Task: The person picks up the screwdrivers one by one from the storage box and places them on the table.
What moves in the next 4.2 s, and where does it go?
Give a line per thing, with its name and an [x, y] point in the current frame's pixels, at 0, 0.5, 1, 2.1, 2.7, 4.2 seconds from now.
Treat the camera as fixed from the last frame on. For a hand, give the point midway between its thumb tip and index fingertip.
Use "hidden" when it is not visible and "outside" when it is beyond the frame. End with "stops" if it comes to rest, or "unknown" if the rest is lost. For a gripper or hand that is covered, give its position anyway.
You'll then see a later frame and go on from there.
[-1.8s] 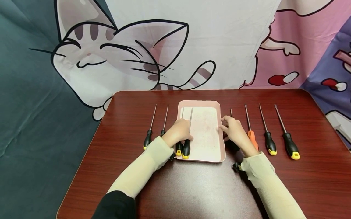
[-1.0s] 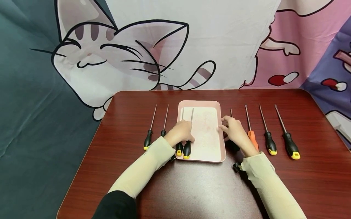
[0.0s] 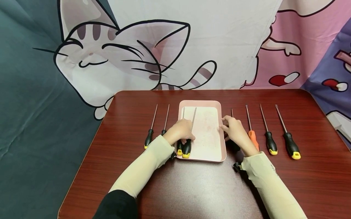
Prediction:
large black and yellow screwdriver: [189, 142] [188, 141] [186, 139] [176, 134] [165, 133] [138, 133]
left hand: [191, 138] [191, 136] [187, 136] [176, 131] [163, 130] [138, 131]

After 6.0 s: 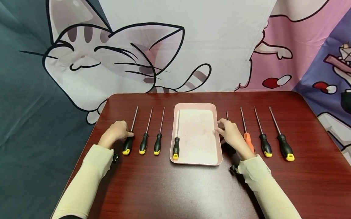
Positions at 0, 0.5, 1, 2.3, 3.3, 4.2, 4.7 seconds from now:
left hand: [130, 138] [129, 139] [130, 139] [129, 135] [150, 131] [177, 138] [180, 142]

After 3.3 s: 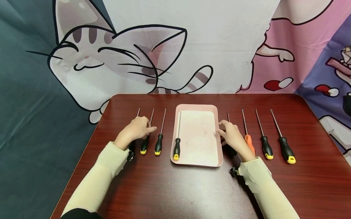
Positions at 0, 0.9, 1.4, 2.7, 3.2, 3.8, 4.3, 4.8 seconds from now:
left hand: [151, 131] [178, 138] [181, 142] [184, 146] [183, 145] [184, 145] [183, 144] [181, 142]

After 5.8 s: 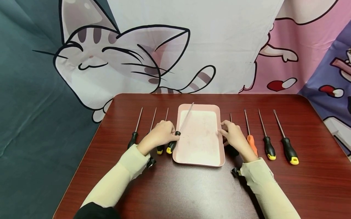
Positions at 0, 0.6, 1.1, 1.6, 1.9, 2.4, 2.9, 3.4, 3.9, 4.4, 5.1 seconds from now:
slim black and yellow screwdriver: [177, 135] [168, 133] [161, 132] [151, 128] [144, 126] [134, 127] [126, 128] [123, 130] [122, 132] [122, 134] [121, 136]
left hand: [174, 137] [163, 135] [157, 134] [147, 132] [141, 131] [131, 132] [123, 132] [119, 133] [118, 135] [118, 137] [118, 139]

